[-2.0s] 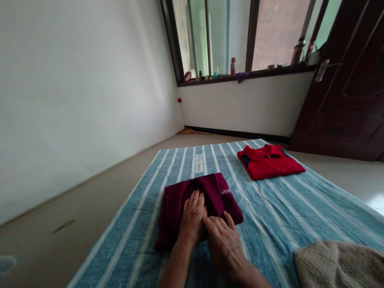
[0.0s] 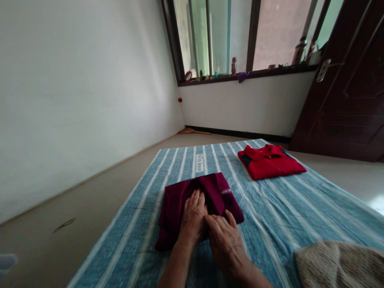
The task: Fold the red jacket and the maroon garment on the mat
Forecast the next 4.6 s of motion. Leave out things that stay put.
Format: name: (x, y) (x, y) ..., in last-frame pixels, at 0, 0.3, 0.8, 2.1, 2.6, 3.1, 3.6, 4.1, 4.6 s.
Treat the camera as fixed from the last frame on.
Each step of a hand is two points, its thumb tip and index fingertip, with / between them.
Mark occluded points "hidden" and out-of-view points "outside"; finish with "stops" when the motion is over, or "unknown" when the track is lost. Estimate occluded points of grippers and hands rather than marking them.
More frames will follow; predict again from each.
left hand: (203, 206)/(204, 192) (203, 206)/(204, 192) (202, 206)/(204, 192) (199, 219)/(204, 206) (205, 237)/(210, 221) (182, 214)/(179, 199) (189, 211)/(183, 197) (188, 204)/(182, 194) (193, 189)/(183, 181)
right hand: (215, 232)/(204, 217) (215, 231)/(204, 217) (215, 232)/(203, 218) (213, 232)/(202, 224) (211, 222)/(203, 216) (215, 218)/(207, 211) (218, 213)/(217, 201) (219, 215)/(222, 204) (219, 217)/(221, 204)

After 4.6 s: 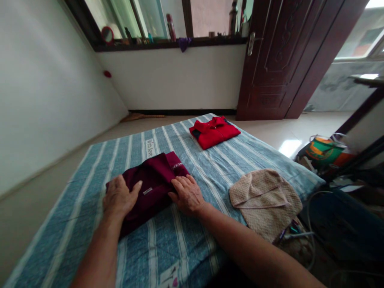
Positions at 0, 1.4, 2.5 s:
left hand: (139, 181)/(124, 177) (137, 190)/(122, 183) outside
right hand: (169, 195)/(170, 184) (170, 198)/(168, 187) (174, 208)/(177, 192)

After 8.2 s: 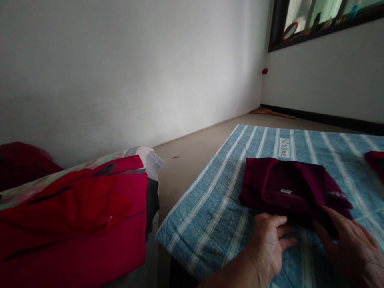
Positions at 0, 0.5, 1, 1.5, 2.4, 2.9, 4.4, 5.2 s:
folded maroon garment: (291, 190) (291, 190) (291, 190) (291, 190) (291, 190) (291, 190) (291, 190) (289, 180)
left hand: (284, 222)/(277, 215) (278, 212)/(271, 213) (274, 207)/(275, 206) (282, 201)/(281, 200) (288, 195)/(289, 195) (289, 200)/(290, 196) (286, 194)/(292, 197) (289, 195)/(290, 194)
right hand: (318, 227)/(321, 209) (315, 219)/(318, 203) (315, 214)/(317, 200) (317, 212)/(318, 197) (317, 211)/(316, 195) (318, 210)/(316, 194) (302, 212)/(292, 200) (305, 211)/(294, 199)

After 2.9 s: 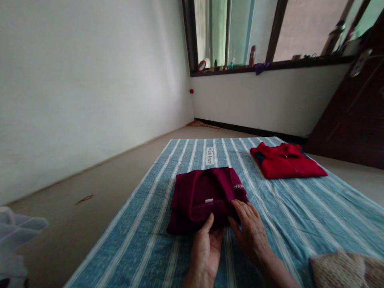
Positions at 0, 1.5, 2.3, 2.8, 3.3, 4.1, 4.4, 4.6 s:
folded maroon garment: (209, 199) (209, 199) (211, 198) (209, 198) (216, 248) (217, 218) (229, 194) (253, 165)
left hand: (215, 216)/(215, 212) (212, 212)/(217, 211) (215, 212)/(215, 210) (206, 201)/(202, 191) (188, 233)/(192, 221) unknown
right hand: (234, 216)/(230, 202) (225, 224)/(216, 216) (225, 223)/(217, 215) (249, 200)/(243, 189) (239, 210)/(230, 205) (237, 211)/(236, 201) (256, 191)/(249, 186) (281, 165)/(280, 165)

